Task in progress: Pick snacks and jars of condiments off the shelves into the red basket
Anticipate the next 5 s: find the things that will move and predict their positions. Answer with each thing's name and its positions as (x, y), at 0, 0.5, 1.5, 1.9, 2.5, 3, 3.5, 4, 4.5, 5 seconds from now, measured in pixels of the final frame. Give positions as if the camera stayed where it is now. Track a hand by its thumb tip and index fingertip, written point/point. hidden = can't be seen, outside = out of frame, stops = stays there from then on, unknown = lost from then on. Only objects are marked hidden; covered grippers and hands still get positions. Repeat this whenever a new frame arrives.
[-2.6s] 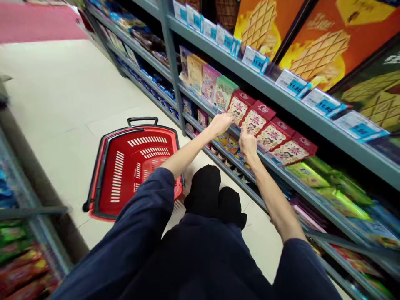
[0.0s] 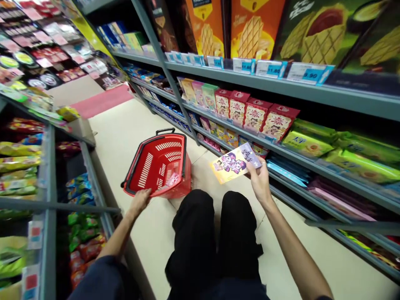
red shopping basket: (159, 167) (146, 160) (122, 148) stops
purple cartoon snack box: (236, 163) (191, 137) (165, 103) (166, 84) (170, 80) (171, 81) (170, 79) (171, 81) (169, 80) (171, 83)
right hand: (247, 162)/(251, 157) (188, 131)/(198, 130) (155, 90)/(162, 87) (162, 83)/(162, 74) (171, 80)/(165, 73) (170, 80)/(167, 74) (170, 78)/(169, 73) (170, 82)/(170, 75) (167, 80)/(163, 74) (169, 83)/(168, 77)

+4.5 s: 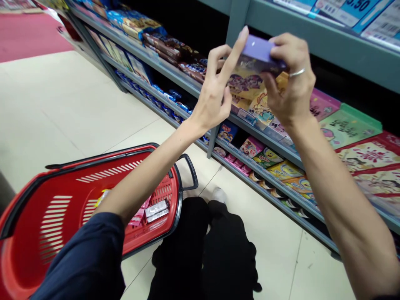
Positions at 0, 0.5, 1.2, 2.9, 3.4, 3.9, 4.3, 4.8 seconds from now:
purple cartoon snack box: (253, 71) (249, 78) (243, 83) (241, 87) stops
dark brown Nabati wafer pack: (156, 211) (156, 211) (156, 211) (156, 211) (156, 211) (191, 209) (261, 204) (258, 202)
left hand: (238, 91)/(242, 40) (234, 92)/(241, 46) (236, 88)/(243, 55) (138, 164)/(143, 168) unknown
right hand: (266, 75)/(264, 53) (257, 83)/(255, 62) (247, 82)/(251, 65) (230, 231)/(224, 220) (238, 246)/(232, 234) (287, 275)/(275, 255) (281, 223)/(270, 196) (268, 208)/(268, 197)

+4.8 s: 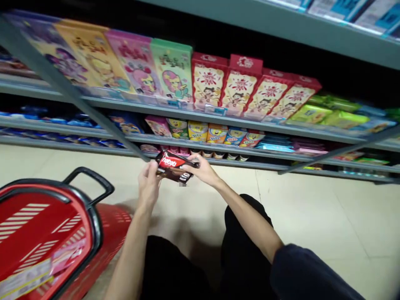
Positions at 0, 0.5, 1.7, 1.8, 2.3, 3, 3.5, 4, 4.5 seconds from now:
dark brown Nabati wafer pack: (175, 167) (185, 165) outside outside outside hidden hidden hidden hidden
left hand: (154, 161)/(163, 163) (176, 168)/(177, 165) outside/(337, 99) unknown
right hand: (182, 166)/(186, 158) (200, 152)/(199, 153) outside unknown

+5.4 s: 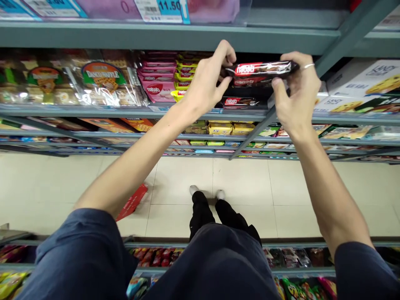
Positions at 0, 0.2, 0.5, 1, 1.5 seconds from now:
dark brown Nabati wafer pack: (258, 73) (246, 83) (240, 97) (242, 92) (238, 92)
left hand: (242, 78)/(242, 65) (233, 85)/(233, 75) (232, 110)/(231, 91) (229, 107)/(233, 90) (224, 102)/(223, 78)
right hand: (271, 80)/(279, 58) (256, 86)/(260, 70) (242, 109)/(248, 90) (242, 107)/(252, 83) (250, 96)/(260, 72)

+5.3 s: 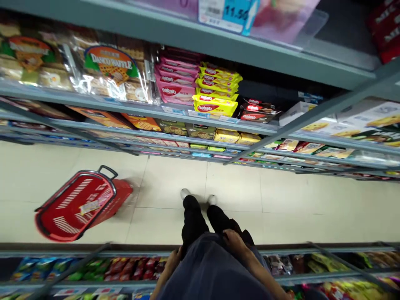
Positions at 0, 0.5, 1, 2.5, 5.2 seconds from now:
right hand: (223, 230)/(223, 230) (280, 140)/(276, 133) (230, 222)/(229, 226) (243, 125)/(238, 118) (31, 203)/(42, 198)

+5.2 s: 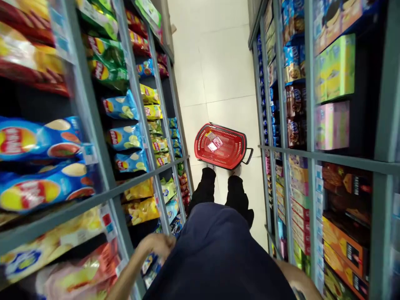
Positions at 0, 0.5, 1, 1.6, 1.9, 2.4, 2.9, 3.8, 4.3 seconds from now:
yellow Nabati wafer pack: (211, 136) (213, 139) (216, 142) (255, 230) outside outside outside outside outside
right hand: (257, 240)/(259, 238) (237, 198)/(239, 200) (239, 196)/(240, 197) (284, 285)/(284, 263) outside outside outside outside outside

